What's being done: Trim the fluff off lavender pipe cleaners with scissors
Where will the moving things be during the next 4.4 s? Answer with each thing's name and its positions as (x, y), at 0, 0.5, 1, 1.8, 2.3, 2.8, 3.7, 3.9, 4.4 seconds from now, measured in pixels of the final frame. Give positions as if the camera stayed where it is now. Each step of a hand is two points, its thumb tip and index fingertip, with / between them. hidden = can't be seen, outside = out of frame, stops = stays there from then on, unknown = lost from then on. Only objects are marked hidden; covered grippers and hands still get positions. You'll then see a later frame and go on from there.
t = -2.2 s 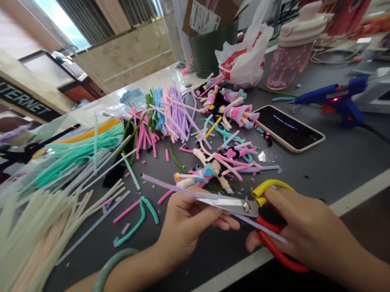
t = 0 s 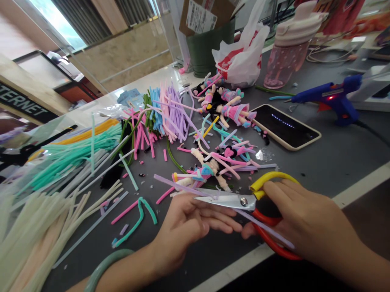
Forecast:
scissors with red and yellow handles: (247, 203) (248, 204) (248, 204) (249, 202) (250, 203) (250, 201) (253, 203) stops
lavender pipe cleaner: (222, 203) (223, 205) (225, 206) (227, 205) (231, 207) (232, 205) (236, 207) (237, 207) (240, 210)
left hand: (216, 236)/(240, 211) (212, 199)/(239, 214) (200, 180)/(235, 207) (201, 188)/(237, 214) (204, 186)/(238, 211) (201, 183)/(239, 208) (202, 191)/(244, 211) (202, 192)/(245, 214) (202, 194)/(246, 220)
right hand: (252, 210)/(264, 202) (257, 215)/(266, 206) (258, 216)/(267, 206) (256, 217)/(270, 204) (252, 222)/(269, 200) (258, 207)/(272, 199) (266, 205)/(275, 203) (269, 207)/(278, 204) (266, 211)/(279, 207)

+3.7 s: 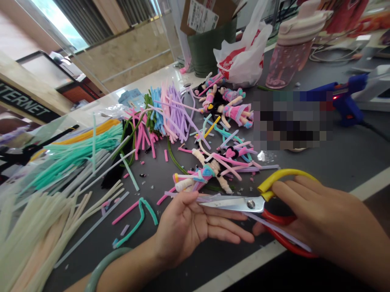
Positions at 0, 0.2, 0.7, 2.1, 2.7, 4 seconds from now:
scissors with red and yellow handles: (255, 205) (256, 206) (257, 206) (260, 208) (265, 211) (265, 215)
lavender pipe cleaner: (238, 209) (239, 210) (242, 213) (251, 217) (255, 220) (255, 235)
left hand: (203, 192)/(246, 214) (204, 194)/(247, 217) (203, 195)/(248, 222) (207, 196)/(262, 227) (194, 191)/(263, 227) (183, 177)/(271, 235)
right hand: (269, 208)/(278, 205) (271, 209)/(280, 207) (268, 214)/(282, 210) (273, 231)/(284, 210) (275, 231)/(286, 212) (277, 220)/(286, 213)

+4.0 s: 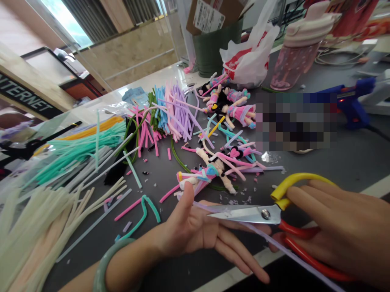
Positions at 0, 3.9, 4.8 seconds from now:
scissors with red and yellow handles: (271, 215) hidden (282, 211)
lavender pipe cleaner: (262, 234) (302, 232) (303, 236)
left hand: (191, 174)/(276, 235) (227, 202)/(249, 210) (223, 203)/(258, 217)

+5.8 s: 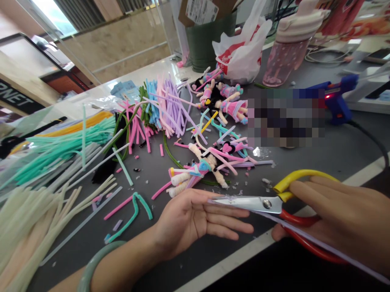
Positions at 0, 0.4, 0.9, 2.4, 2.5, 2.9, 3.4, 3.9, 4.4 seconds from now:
left hand: (213, 201)/(246, 211) (215, 199)/(250, 212) (214, 198)/(250, 212) (212, 198)/(252, 215) (213, 198)/(253, 215) (214, 192)/(253, 214) (214, 194)/(254, 218) (214, 194)/(256, 220) (216, 191)/(258, 217)
right hand: (281, 226)/(288, 206) (279, 225)/(286, 201) (277, 223)/(284, 203) (288, 212)/(297, 204) (285, 214)/(295, 203) (281, 220)/(297, 203) (280, 213)/(292, 203) (285, 215)/(296, 206) (277, 217)/(287, 200)

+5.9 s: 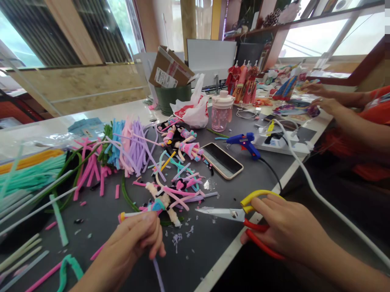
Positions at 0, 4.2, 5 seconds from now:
scissors with red and yellow handles: (238, 215) (286, 124) hidden
lavender pipe cleaner: (152, 251) (221, 176) (204, 174)
left hand: (163, 211)/(143, 248) (196, 133)/(205, 143) (217, 133)/(212, 130)
right hand: (241, 226)/(253, 213) (288, 126)/(288, 123) unknown

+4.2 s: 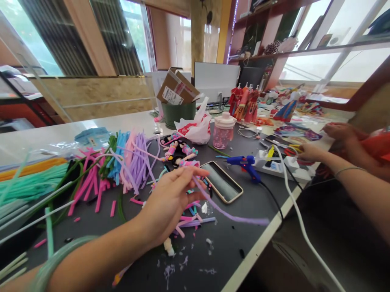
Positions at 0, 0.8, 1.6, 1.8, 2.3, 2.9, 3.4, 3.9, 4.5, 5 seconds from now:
scissors with red and yellow handles: (286, 148) hidden (253, 162) (247, 160) (245, 162) (257, 145) (218, 139) (215, 137) (219, 135) (244, 141)
lavender pipe cleaner: (219, 211) (203, 201) (203, 185) (206, 184) (207, 185) (204, 177) (214, 169) (217, 169) (219, 165) (204, 167)
left hand: (197, 163)/(206, 174) (218, 159)/(213, 156) (211, 163)/(221, 142) (212, 163)/(223, 140) (213, 166)/(225, 141) (210, 156)/(205, 126) (221, 140)/(200, 119) (215, 142)/(202, 123) (222, 145)/(212, 137) (205, 144)/(202, 141)

